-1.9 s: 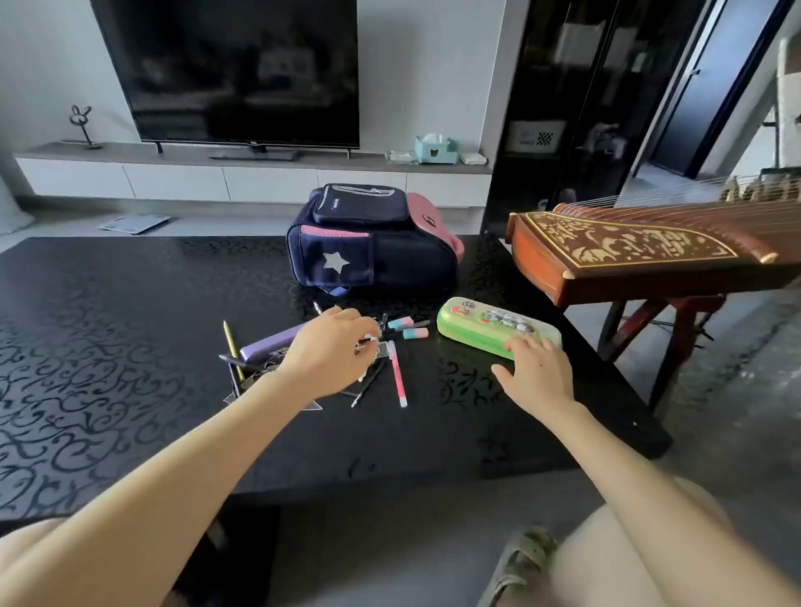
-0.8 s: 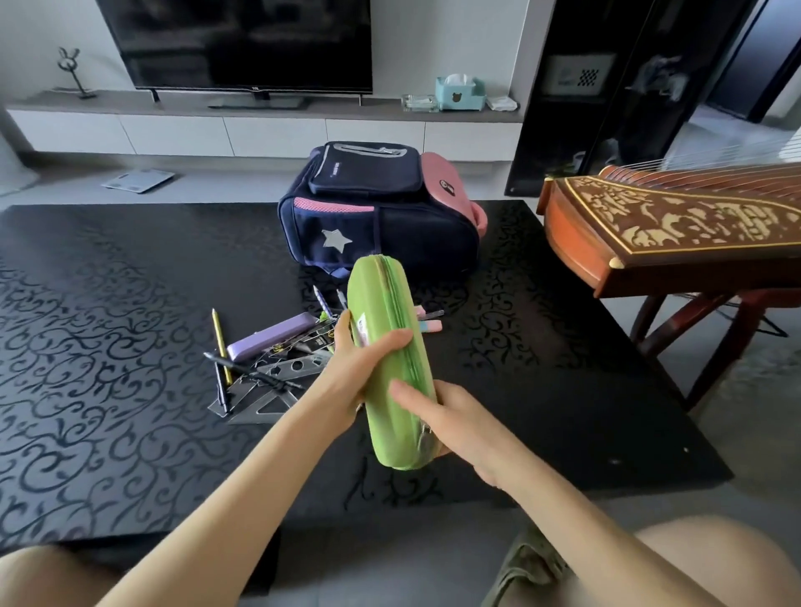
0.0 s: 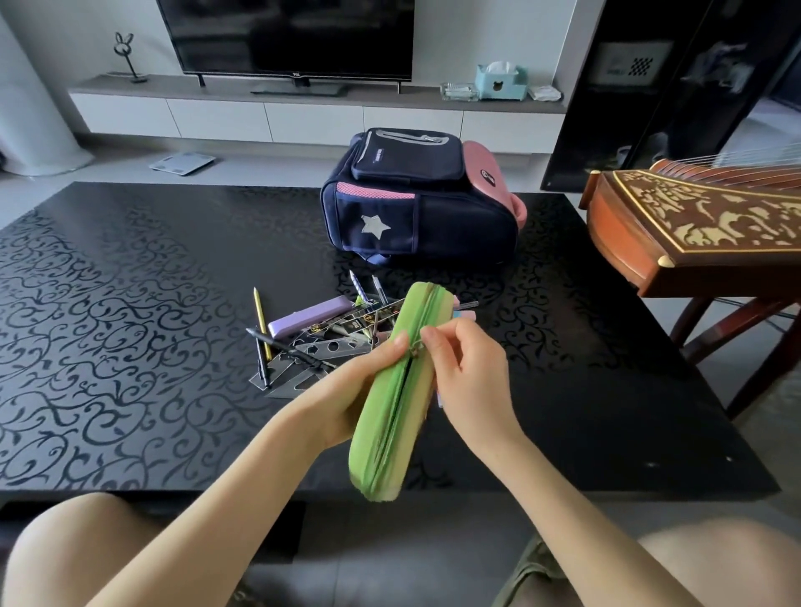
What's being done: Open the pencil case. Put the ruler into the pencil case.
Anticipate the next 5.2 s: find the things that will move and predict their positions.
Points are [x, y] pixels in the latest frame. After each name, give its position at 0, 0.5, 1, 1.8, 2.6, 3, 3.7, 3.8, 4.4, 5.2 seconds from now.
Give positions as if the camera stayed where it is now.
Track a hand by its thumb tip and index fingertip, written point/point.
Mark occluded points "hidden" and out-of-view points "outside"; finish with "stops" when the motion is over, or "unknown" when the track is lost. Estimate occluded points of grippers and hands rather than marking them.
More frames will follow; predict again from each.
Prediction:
green pencil case: [400, 392] [392, 460] [417, 390] [464, 441] [424, 413] [426, 404] [425, 405] [424, 407] [430, 413] [422, 416]
clear ruler with round holes: [338, 347] [338, 347] [338, 347] [338, 347] [342, 336] [358, 324] [384, 313] [397, 300] [436, 366] [411, 452]
pink lead tube: [435, 352] [435, 352] [435, 352] [435, 352] [378, 374] [399, 357] [437, 326] stops
right hand: [424, 326]/[425, 347] [456, 361]/[457, 368] [415, 427]/[425, 363] [480, 392]/[462, 365] [389, 371]/[374, 363] [391, 329]/[381, 319] [423, 287]/[417, 292] [440, 276]/[433, 280] [483, 387]/[472, 376] [432, 426]/[431, 425]

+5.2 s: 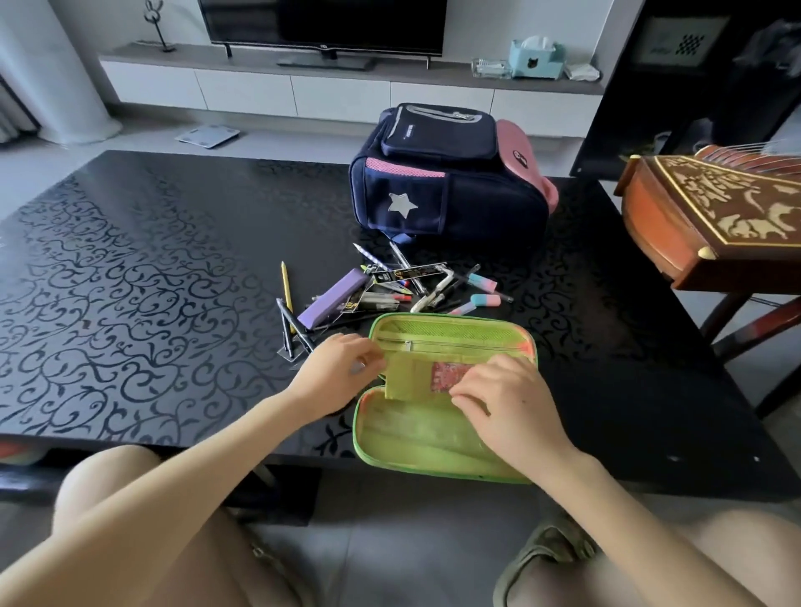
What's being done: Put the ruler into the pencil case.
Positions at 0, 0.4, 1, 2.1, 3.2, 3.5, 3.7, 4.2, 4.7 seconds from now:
large clear set square: [329, 359] [330, 360] [304, 438] hidden [360, 286] [410, 327] [515, 333] [479, 428] [432, 424]
clear stencil ruler: hidden [322, 332] [306, 334] [306, 379] [289, 313] [366, 294] [471, 308] [463, 421] [426, 420]
purple rectangular box: [332, 298] [332, 298] [332, 298] [324, 317] [318, 324] [328, 338] stops
slim black pen: [295, 325] [295, 325] [268, 298] [249, 325] stops
left hand: [387, 362]/[378, 362] [301, 362]/[309, 351] [281, 358]/[280, 353] [306, 451]/[308, 424] [240, 275]/[248, 280] [325, 283]/[331, 284] [408, 425]/[407, 397] [412, 364]/[398, 375] [414, 359]/[400, 371]
right hand: [454, 404]/[452, 404] [327, 376]/[339, 348] [318, 486]/[312, 440] [316, 349]/[323, 366] [351, 282]/[349, 292] [415, 317]/[414, 327] [514, 336]/[508, 345] [506, 414]/[499, 412] [458, 437]/[457, 439]

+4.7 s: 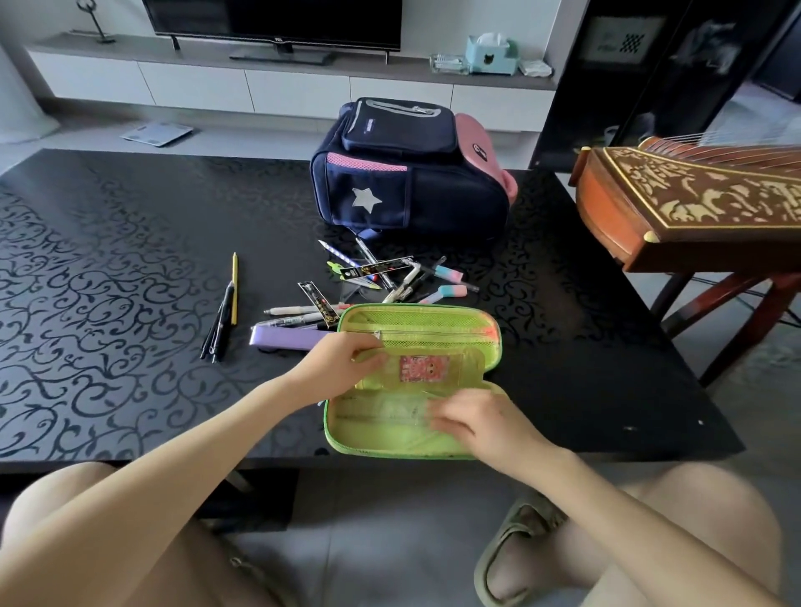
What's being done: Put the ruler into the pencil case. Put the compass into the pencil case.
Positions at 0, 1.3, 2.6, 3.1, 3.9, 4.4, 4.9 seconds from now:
small clear set square: hidden hidden [358, 281] [350, 275] [308, 254] [317, 258] [362, 290]
clear protractor: hidden hidden [373, 306] [372, 305] [363, 299] [368, 286] [414, 283]
green compass: [354, 275] [354, 275] [354, 276] [344, 280] [356, 309] stops
blue and white pencil: [342, 255] [342, 255] [342, 255] [323, 250] [332, 245] stops
left hand: [385, 352]/[372, 365] [349, 290]/[333, 287] [345, 282]/[337, 284] [323, 284]/[326, 277] [282, 245]/[307, 231] [288, 257]/[311, 256] [326, 319]/[341, 307]
right hand: [432, 425]/[432, 427] [355, 295]/[383, 285] [385, 306]/[375, 294] [381, 312]/[375, 300] [371, 312]/[360, 286] [388, 292]/[353, 271] [416, 271]/[402, 274]

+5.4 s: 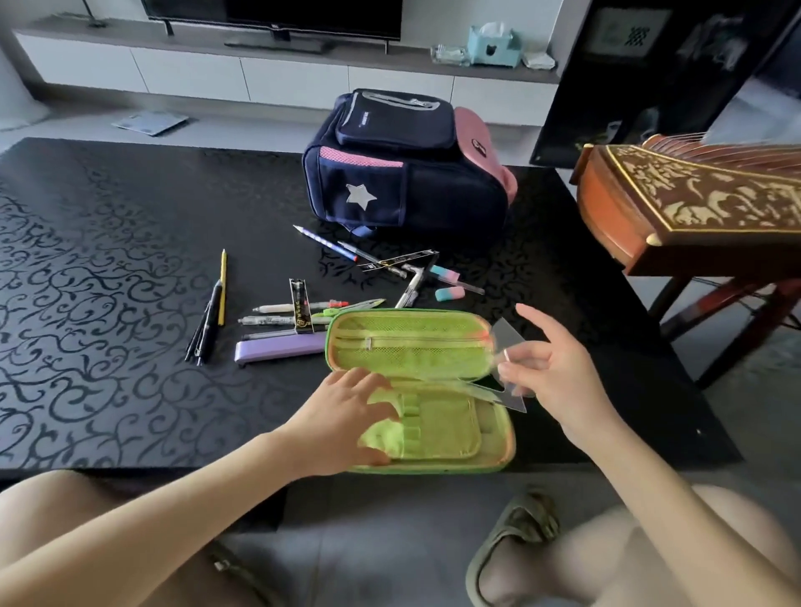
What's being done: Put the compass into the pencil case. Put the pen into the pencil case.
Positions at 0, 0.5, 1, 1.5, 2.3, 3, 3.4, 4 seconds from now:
small clear set square: [498, 390] [426, 421] [403, 430] hidden hidden hidden hidden hidden
clear protractor: [509, 350] [439, 418] [415, 430] hidden hidden hidden hidden hidden
green compass: [350, 309] [350, 309] [350, 309] [350, 309] [350, 309] [350, 309] [345, 310] [387, 259]
black and gold lead case: [300, 305] [300, 305] [300, 305] [300, 305] [300, 305] [300, 305] [301, 301] [364, 286]
left hand: [388, 470]/[391, 424] [381, 356]/[367, 370] [382, 348]/[365, 368] [377, 433]/[381, 427] [338, 353]/[339, 345] [336, 340]/[335, 334] [304, 302]/[286, 315] [376, 305]/[355, 310]
right hand: [498, 367]/[514, 303] [455, 418]/[454, 396] [450, 402]/[426, 392] [468, 337]/[454, 332] [378, 338]/[388, 350] [441, 315]/[449, 316] [366, 312]/[365, 303] [363, 283]/[361, 285]

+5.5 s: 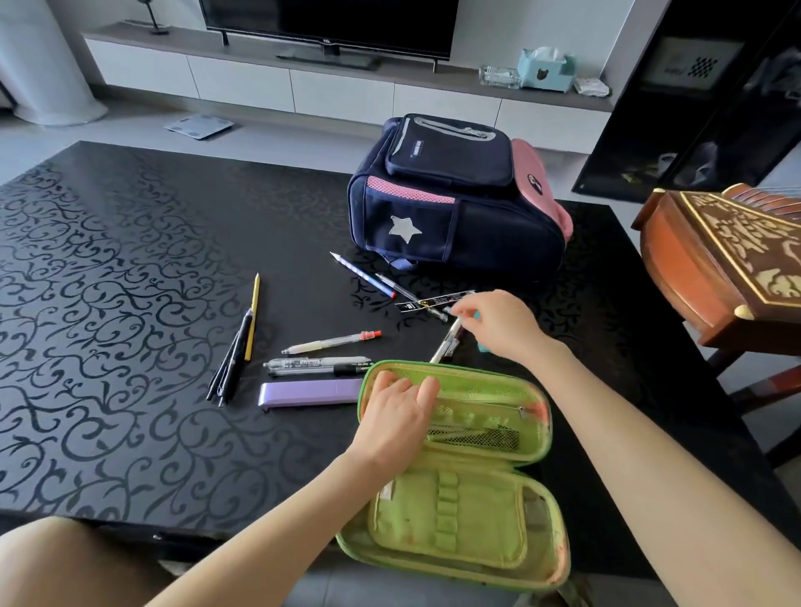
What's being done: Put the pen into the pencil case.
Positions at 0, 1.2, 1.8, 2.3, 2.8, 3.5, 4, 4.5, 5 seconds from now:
green pencil case: [453, 469] [450, 462] [470, 466] [433, 477] [438, 484] [434, 492] [436, 491] [433, 498] [435, 498]
black and gold lead case: [434, 302] [431, 416] hidden hidden hidden hidden hidden hidden hidden
thin pen refill: hidden hidden [359, 429] [311, 322] [356, 329] [371, 332] [375, 328] [443, 351] [390, 382]
thin pen refill: hidden hidden hidden hidden hidden [396, 366] [428, 319] [450, 358] [394, 385]
left hand: [417, 413]/[424, 403] [399, 390]/[406, 390] [344, 422]/[333, 425] [296, 350]/[296, 358] [340, 367]/[346, 372] [352, 372]/[359, 376] [350, 366]/[362, 370] [414, 389]/[411, 400] [382, 416]/[378, 426]
right hand: [462, 318]/[448, 312] [477, 404]/[436, 399] [481, 409]/[469, 409] [412, 407]/[404, 411] [407, 370]/[407, 367] [421, 375]/[427, 365] [418, 333]/[436, 332] [429, 338]/[433, 339] [393, 396]/[400, 393]

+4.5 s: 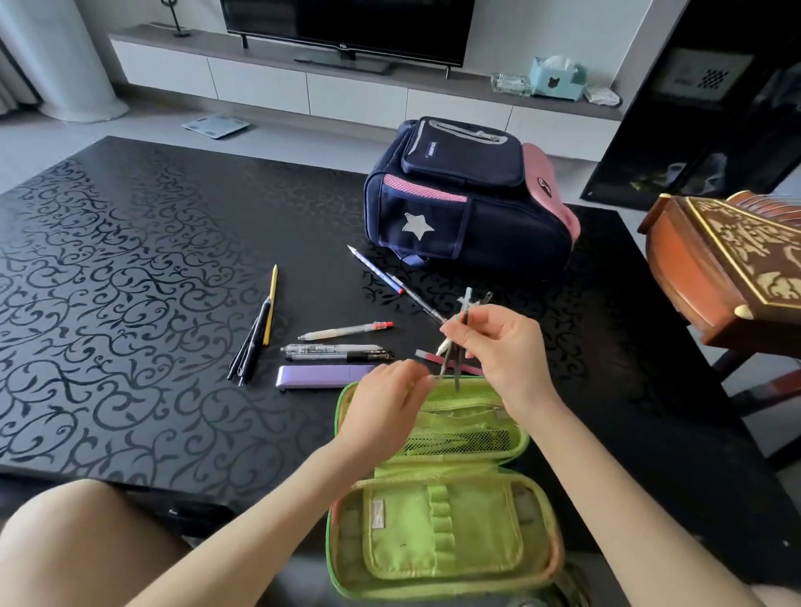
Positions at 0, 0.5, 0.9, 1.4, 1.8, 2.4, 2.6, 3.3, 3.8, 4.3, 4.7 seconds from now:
green pencil case: [441, 479] [443, 480] [444, 466] stops
thin pen refill: [456, 335] [404, 365] hidden hidden hidden hidden hidden hidden hidden hidden hidden
thin pen refill: [462, 344] [406, 371] hidden hidden hidden hidden hidden hidden hidden hidden hidden
slim black pen: [244, 347] [244, 347] [244, 347] [244, 347] [248, 343] [339, 316] [410, 343] [403, 478] [409, 482] stops
yellow pencil: [270, 304] [270, 304] [270, 304] [270, 304] [270, 304] [270, 304] [270, 304] [270, 304] [270, 304] [258, 290] [282, 289]
left hand: [426, 375]/[422, 385] [394, 399]/[390, 410] [399, 391]/[404, 392] [367, 375]/[370, 381] [234, 358]/[225, 360] [328, 369]/[324, 371] [387, 387]/[384, 371] [345, 503]/[387, 479] [359, 395]/[360, 397] [273, 321]/[264, 311] [269, 321]/[262, 310]
right hand: [442, 325]/[446, 326] [405, 381]/[412, 379] [407, 387]/[408, 372] [436, 376]/[412, 391] [361, 346]/[359, 360] [328, 341]/[330, 349] [388, 369]/[387, 374] [490, 461]/[485, 461] [468, 434]/[461, 434] [430, 424]/[426, 432] [430, 424]/[426, 429]

